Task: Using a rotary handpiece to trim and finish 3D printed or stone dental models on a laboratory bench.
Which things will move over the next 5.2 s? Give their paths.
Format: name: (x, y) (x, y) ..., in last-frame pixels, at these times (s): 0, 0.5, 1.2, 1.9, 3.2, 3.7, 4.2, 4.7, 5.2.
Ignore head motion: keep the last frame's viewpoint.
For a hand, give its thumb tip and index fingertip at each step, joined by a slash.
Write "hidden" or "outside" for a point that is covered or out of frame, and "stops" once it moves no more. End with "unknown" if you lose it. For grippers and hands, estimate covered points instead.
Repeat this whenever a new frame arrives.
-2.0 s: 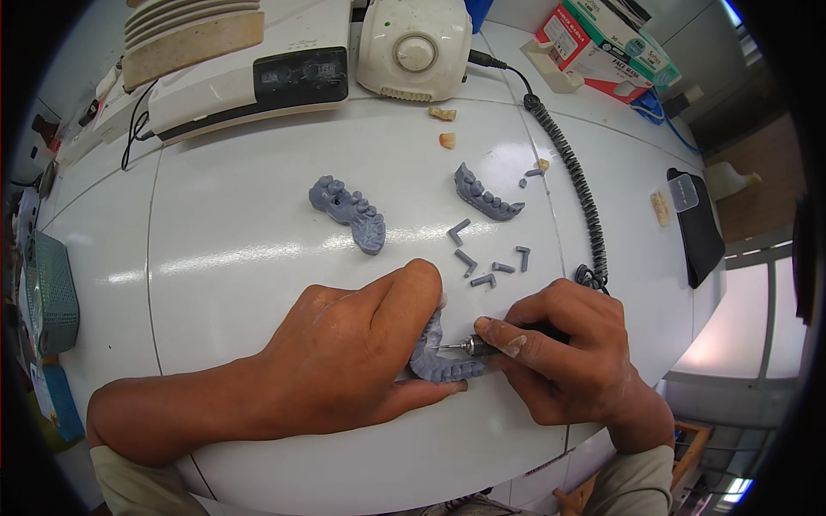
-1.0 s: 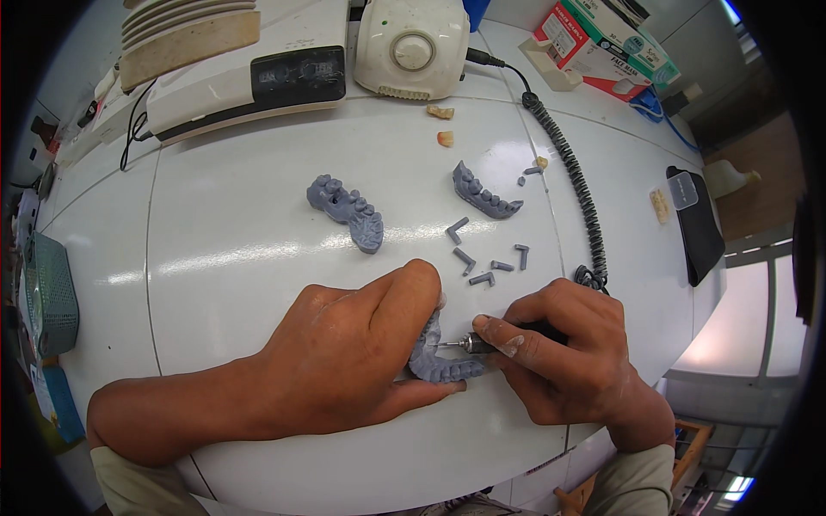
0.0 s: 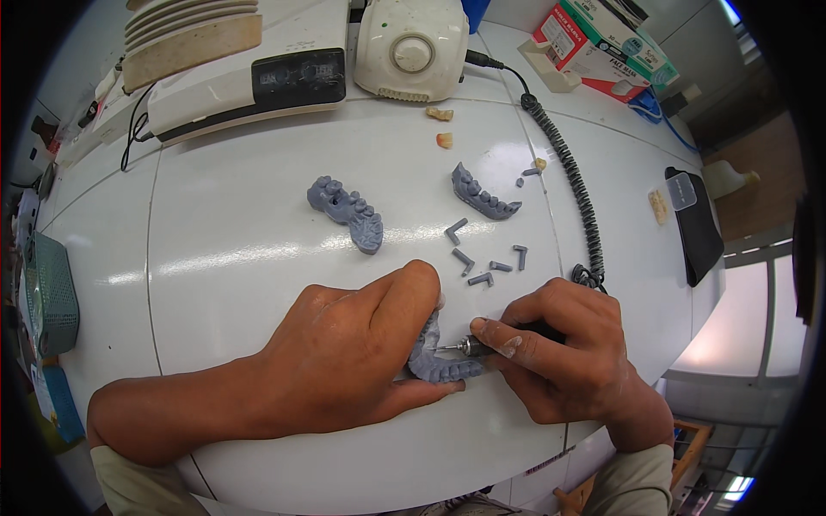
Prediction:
gray horseshoe-shaped dental arch model: (426, 361) (427, 361) (428, 366) (419, 340) (408, 342) (412, 335) (399, 322) (407, 316) (395, 306)
black rotary handpiece with coiled cord: (485, 344) (487, 339) (486, 344) (534, 293) (530, 305) (528, 305) (532, 292) stops
left hand: (441, 391)/(418, 308) (439, 392)/(415, 309) (446, 397)/(413, 318) (419, 370)/(452, 279) (416, 381)/(430, 276) (419, 377)/(425, 290) (413, 371)/(414, 285) (415, 370)/(411, 269) (403, 363)/(424, 260)
right hand: (499, 351)/(478, 329) (503, 350)/(482, 328) (503, 350)/(483, 328) (531, 302)/(523, 278) (527, 316)/(523, 295) (525, 317)/(522, 293) (524, 308)/(521, 284) stops

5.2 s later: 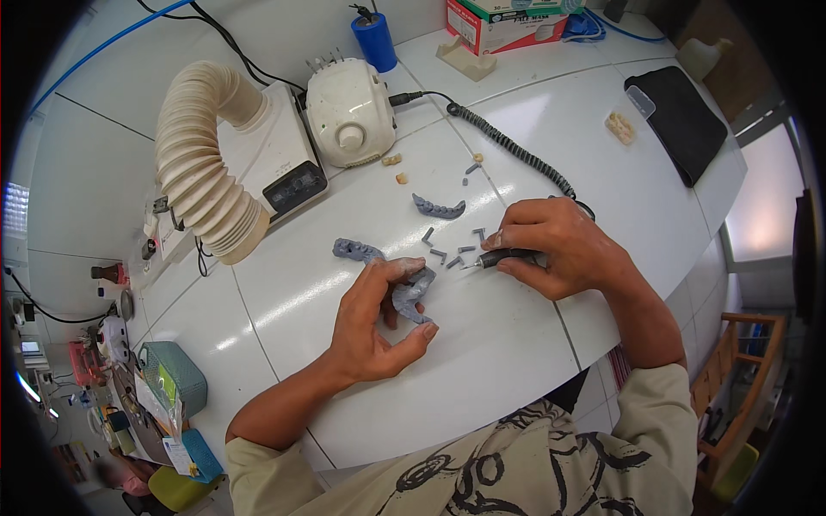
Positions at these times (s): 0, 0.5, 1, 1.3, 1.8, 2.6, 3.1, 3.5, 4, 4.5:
gray horseshoe-shaped dental arch model: (409, 297) (410, 299) (423, 308) (426, 313) (428, 317) (427, 310) stops
black rotary handpiece with coiled cord: (507, 257) (508, 255) (490, 271) (485, 276) (480, 290) (486, 284) (480, 281) stops
left hand: (427, 331)/(418, 262) (434, 327)/(418, 256) (435, 328)/(435, 281) (446, 344)/(438, 282) (442, 352)/(442, 287) (443, 343)/(437, 282) stops
right hand: (507, 266)/(497, 251) (507, 266)/(494, 248) (484, 289)/(490, 263) (472, 293)/(494, 269) (461, 309)/(494, 278) (483, 296)/(493, 278) (478, 289)/(493, 278) stops

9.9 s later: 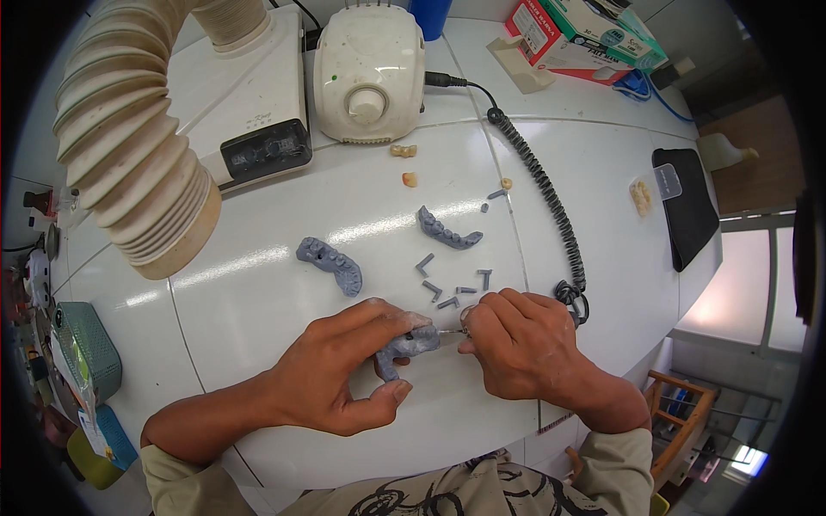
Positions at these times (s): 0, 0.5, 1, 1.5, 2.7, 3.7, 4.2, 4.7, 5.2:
left hand: (383, 383)/(418, 321) (381, 385)/(422, 323) (396, 397)/(418, 328) (411, 401)/(418, 329) (419, 409)/(417, 328) (426, 408)/(417, 326) (425, 407)/(417, 327) (422, 404)/(416, 327) (410, 402)/(418, 327)

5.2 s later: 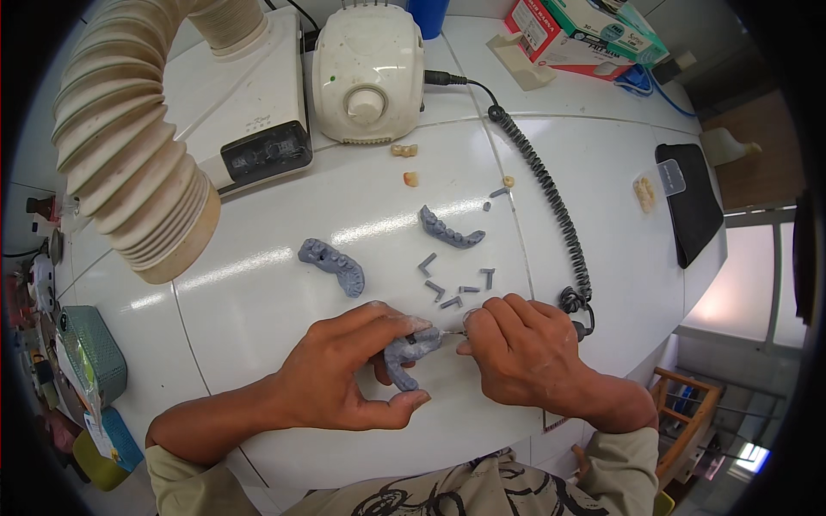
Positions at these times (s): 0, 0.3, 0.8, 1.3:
left hand: (413, 403)/(420, 328) (404, 405)/(418, 330) (392, 402)/(418, 333) (401, 404)/(420, 333)

